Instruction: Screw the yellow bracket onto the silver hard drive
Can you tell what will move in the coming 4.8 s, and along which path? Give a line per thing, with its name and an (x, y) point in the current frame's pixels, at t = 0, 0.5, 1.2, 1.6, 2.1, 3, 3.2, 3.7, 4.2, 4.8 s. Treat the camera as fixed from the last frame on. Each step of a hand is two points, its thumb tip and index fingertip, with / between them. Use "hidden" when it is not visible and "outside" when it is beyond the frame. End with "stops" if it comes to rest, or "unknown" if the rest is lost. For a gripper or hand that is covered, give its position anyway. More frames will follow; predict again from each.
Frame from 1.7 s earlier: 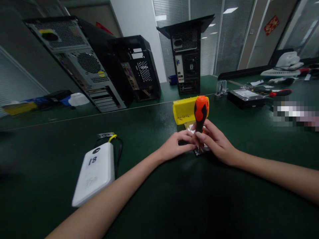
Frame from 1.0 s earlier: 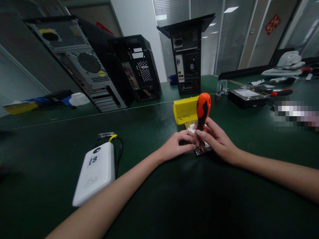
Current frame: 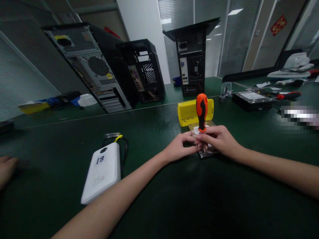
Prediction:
orange and black screwdriver: (202, 119) (201, 121) (201, 120) (199, 120) (199, 120) (202, 118) (205, 120) (216, 99) (209, 117) (210, 117)
left hand: (201, 149)/(204, 149) (197, 139)/(200, 134) (204, 134)/(205, 131) (201, 133)/(207, 130) (203, 136)/(204, 130) (196, 132)/(200, 127) (197, 137)/(201, 128) (208, 159)/(208, 147) (207, 164)/(207, 148) (207, 162)/(207, 147)
right hand: (197, 139)/(197, 144) (196, 141)/(199, 149) (199, 146)/(198, 145) (200, 146)/(200, 145) (200, 147)/(201, 145) (204, 145)/(195, 144) (205, 145)/(197, 146) (211, 126)/(207, 119) (203, 145)/(201, 135) (203, 142)/(203, 135)

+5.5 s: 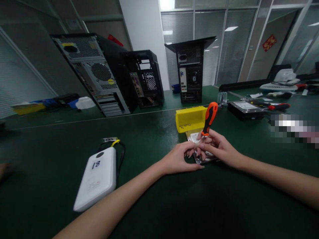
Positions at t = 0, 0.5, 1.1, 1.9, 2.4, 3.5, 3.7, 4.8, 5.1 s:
orange and black screwdriver: (208, 125) (216, 124) (217, 125) (219, 123) (219, 123) (220, 123) stops
left hand: (204, 168)/(201, 157) (203, 163)/(202, 160) (202, 162)/(202, 161) (200, 160)/(199, 159) (201, 162)/(200, 160) (201, 160)/(200, 158) (201, 160)/(199, 159) (203, 162)/(202, 162) (203, 161)/(202, 162)
right hand: (200, 147)/(198, 139) (206, 139)/(201, 120) (211, 131)/(202, 135) (214, 125)/(211, 134) (214, 126)/(211, 134) (213, 127)/(209, 134) stops

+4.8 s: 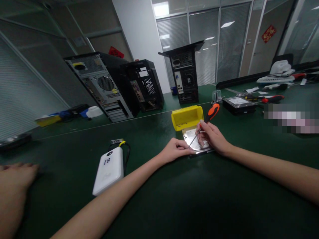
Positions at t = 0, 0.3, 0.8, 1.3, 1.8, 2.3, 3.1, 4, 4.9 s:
orange and black screwdriver: (208, 119) (207, 120) (208, 120) (208, 120) (194, 118) (194, 118) (194, 118) (194, 119) (193, 121)
left hand: (194, 154)/(194, 154) (194, 154)/(194, 155) (195, 156)/(197, 149) (191, 145)/(184, 152) (197, 158)/(185, 152) (196, 156)/(183, 157) (196, 156)/(181, 159) (196, 156)/(180, 159) (195, 156)/(186, 155)
right hand: (201, 124)/(199, 130) (200, 125)/(198, 132) (201, 124)/(199, 131) (201, 127)/(201, 134) (188, 126)/(192, 133) (188, 127)/(191, 133) (188, 127)/(192, 134) (188, 129)/(193, 135) (186, 132)/(188, 136)

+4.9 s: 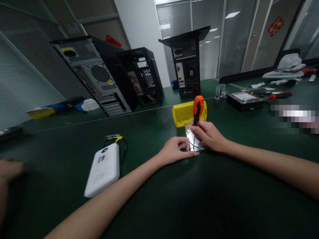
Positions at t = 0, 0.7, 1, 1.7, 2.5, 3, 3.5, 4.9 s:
orange and black screwdriver: (197, 117) (192, 118) (192, 117) (191, 117) (191, 118) (192, 117) (191, 118) (188, 118)
left hand: (198, 154)/(187, 153) (196, 146)/(194, 147) (195, 146)/(194, 148) (195, 145)/(194, 148) (194, 145)/(194, 144) (194, 144)/(195, 146) (195, 145)/(193, 145) (195, 145)/(197, 147)
right hand: (190, 129)/(192, 133) (189, 131)/(186, 133) (192, 127)/(184, 131) (191, 128)/(189, 133) (189, 132)/(190, 132) (191, 129)/(188, 131) (190, 130)/(188, 131) (191, 130)/(186, 130)

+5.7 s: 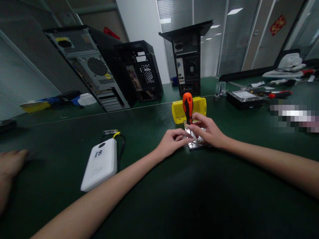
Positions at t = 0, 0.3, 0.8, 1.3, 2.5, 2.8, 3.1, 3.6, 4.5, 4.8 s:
orange and black screwdriver: (189, 115) (189, 115) (189, 115) (191, 115) (191, 115) (189, 115) (190, 115) (190, 116) (191, 115) (186, 121)
right hand: (189, 131)/(189, 126) (189, 128)/(187, 126) (189, 129)/(189, 127) (189, 130)/(190, 125) (192, 124)/(183, 124) (190, 124)/(186, 128) (188, 129)/(190, 127) (187, 129)/(193, 126) (185, 131)/(192, 126) (182, 137)/(191, 129)

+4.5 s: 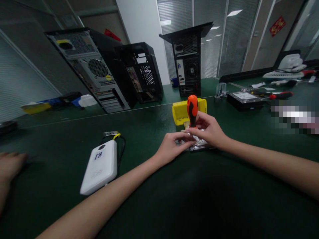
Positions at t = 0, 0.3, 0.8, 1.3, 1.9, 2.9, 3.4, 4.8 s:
orange and black screwdriver: (192, 117) (187, 122) (189, 118) (189, 116) (184, 116) (184, 119) (188, 119) (187, 119)
right hand: (186, 133)/(193, 128) (183, 138)/(192, 131) (190, 130)/(184, 131) (185, 133)/(187, 126) (187, 127)/(183, 131) (188, 129)/(180, 130) (186, 133)/(192, 129) (187, 132)/(183, 131)

